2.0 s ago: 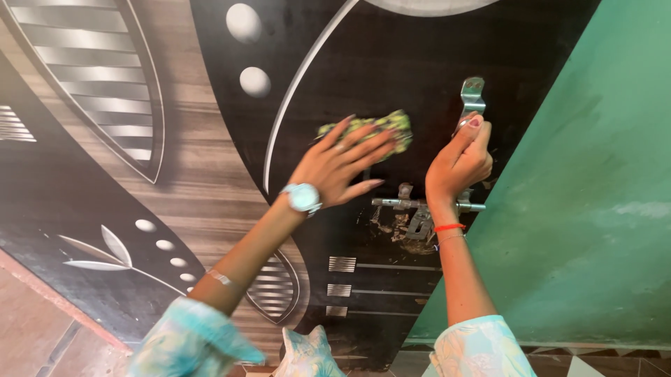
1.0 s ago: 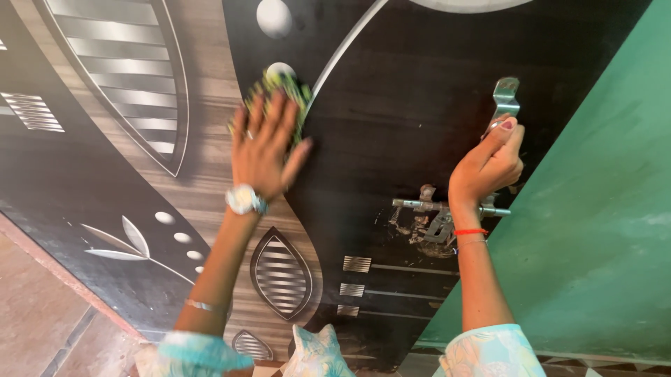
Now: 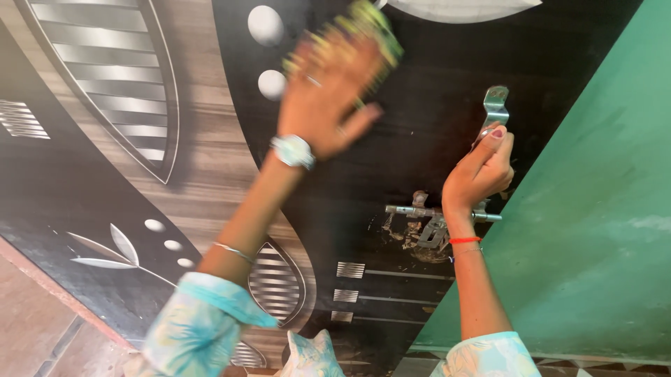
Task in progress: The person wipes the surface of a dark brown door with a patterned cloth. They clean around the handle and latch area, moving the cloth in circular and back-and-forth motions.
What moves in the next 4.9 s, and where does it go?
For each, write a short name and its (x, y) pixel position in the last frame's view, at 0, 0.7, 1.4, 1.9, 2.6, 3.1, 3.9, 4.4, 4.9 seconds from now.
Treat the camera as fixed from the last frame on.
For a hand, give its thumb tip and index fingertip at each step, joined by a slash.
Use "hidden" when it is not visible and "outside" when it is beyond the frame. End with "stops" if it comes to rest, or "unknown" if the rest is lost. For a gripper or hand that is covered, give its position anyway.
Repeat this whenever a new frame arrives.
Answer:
yellow-green and dark patterned cloth: (348, 47) (386, 116) (482, 108) (492, 169) (515, 162) (517, 127) (476, 185) (449, 166) (437, 151)
left hand: (372, 110)/(374, 57) (388, 162)/(409, 120) (385, 145)/(399, 103) (380, 139)/(389, 94) (377, 137)/(387, 93) stops
right hand: (500, 131)/(478, 143) (376, 150)/(402, 114) (468, 128)/(482, 97) (495, 172)/(499, 154) (531, 169)/(521, 153) (514, 122)/(523, 111) (481, 185)/(488, 175) (451, 166)/(453, 163) (458, 150)/(447, 129)

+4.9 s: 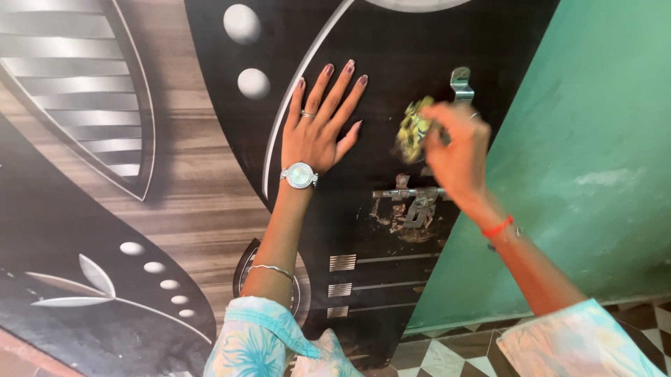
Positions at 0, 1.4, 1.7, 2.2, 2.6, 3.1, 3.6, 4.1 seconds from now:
yellow-green and dark patterned cloth: (415, 130) (369, 127) (364, 126) (477, 61) (475, 78) (430, 101) (420, 139) (420, 144)
left hand: (358, 121)/(361, 78) (355, 144)/(374, 105) (365, 149)/(362, 106) (475, 78)/(497, 36) (465, 92)/(484, 57) (420, 117)/(444, 82) (414, 159)/(428, 149) (413, 161)/(423, 156)
right hand: (433, 127)/(423, 108) (441, 102)/(450, 79) (440, 112)/(468, 86) (437, 112)/(453, 119) (439, 116)/(451, 125) (440, 119)/(450, 124) (445, 122)/(446, 124) (443, 123)/(448, 129)

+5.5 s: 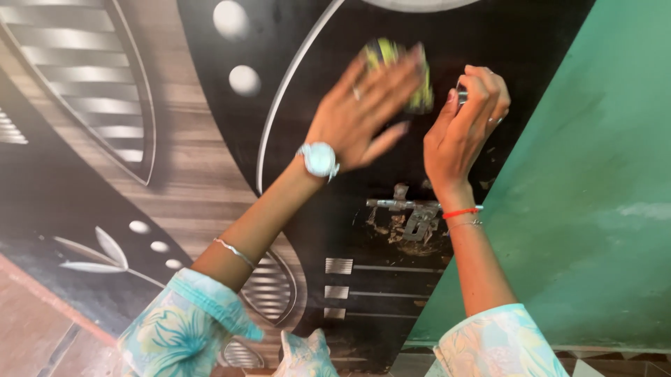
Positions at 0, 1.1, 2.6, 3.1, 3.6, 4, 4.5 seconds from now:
yellow-green and dark patterned cloth: (396, 75) (368, 148) (342, 158) (379, 95) (357, 100) (356, 93) (418, 53)
left hand: (405, 130)/(422, 74) (370, 184)/(394, 152) (342, 198)/(370, 167) (391, 154)/(397, 97) (367, 141)/(377, 98) (365, 150)/(366, 99) (365, 131)/(352, 76)
right hand: (454, 91)/(459, 78) (405, 116)/(403, 80) (411, 114)/(412, 81) (389, 129)/(387, 110) (383, 142)/(376, 122) (357, 118)/(363, 105) (377, 70)/(423, 37)

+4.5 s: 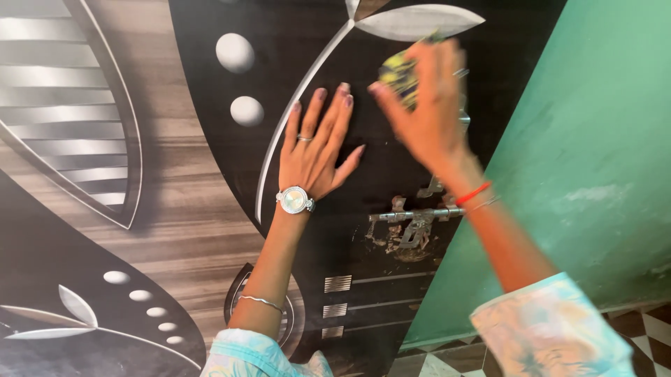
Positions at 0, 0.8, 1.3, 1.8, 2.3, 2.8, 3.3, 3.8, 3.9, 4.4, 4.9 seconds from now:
yellow-green and dark patterned cloth: (409, 73) (453, 92) (384, 157) (376, 185) (424, 115) (419, 43) (392, 93) (349, 113) (365, 37) (304, 99) (266, 103)
left hand: (361, 146)/(347, 97) (343, 152)/(346, 111) (335, 152)/(339, 113) (331, 146)/(335, 110) (330, 147)/(333, 111) unknown
right hand: (372, 90)/(413, 59) (446, 105)/(437, 93) (397, 169)/(385, 168) (383, 186)/(378, 178) (417, 145)/(412, 139) (432, 64)/(427, 55) (392, 119)/(384, 110) (358, 159)/(343, 137) (358, 96)/(353, 46) (325, 163)/(298, 124) (291, 152)/(269, 123)

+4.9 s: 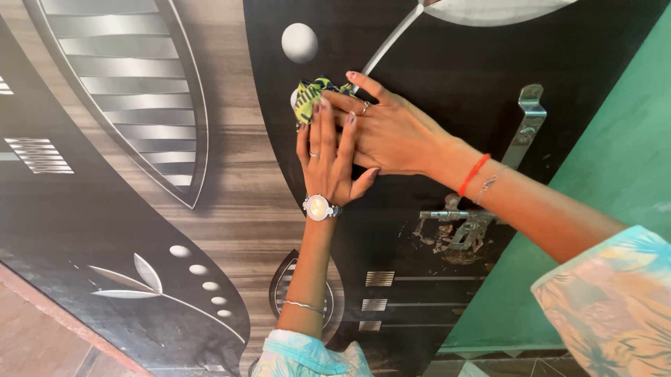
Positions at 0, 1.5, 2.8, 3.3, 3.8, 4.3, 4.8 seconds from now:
yellow-green and dark patterned cloth: (321, 99) (354, 158) (412, 110) (406, 118) (405, 118) (406, 120) (406, 114)
left hand: (376, 165)/(348, 118) (391, 185)/(368, 144) (437, 144)/(440, 98) (432, 149)/(436, 106) (430, 149)/(433, 107) (425, 151)/(431, 109) (412, 146)/(407, 107)
right hand: (341, 149)/(322, 119) (499, 125)/(500, 89) (504, 136)/(511, 94) (505, 137)/(508, 95) (504, 138)/(506, 98) (504, 137)/(505, 98) (403, 155)/(417, 119)

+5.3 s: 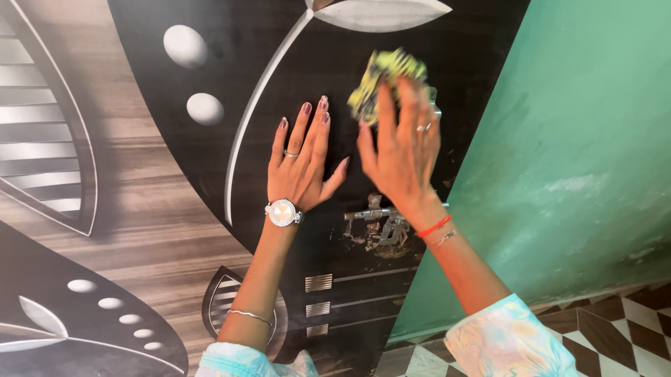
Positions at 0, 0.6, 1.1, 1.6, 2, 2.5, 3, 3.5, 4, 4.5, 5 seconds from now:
yellow-green and dark patterned cloth: (386, 84) (384, 139) (427, 103) (436, 102) (424, 152) (455, 140) (455, 94) (440, 131) (405, 167) (448, 162) (372, 82)
right hand: (363, 125)/(387, 84) (370, 181)/(383, 143) (419, 110)/(442, 95) (430, 97)/(434, 103) (422, 157)/(418, 163) (446, 148)/(464, 165) (446, 111)/(451, 104) (443, 133)/(434, 147) (443, 132)/(406, 169) (449, 145)/(450, 169) (360, 79)/(362, 86)

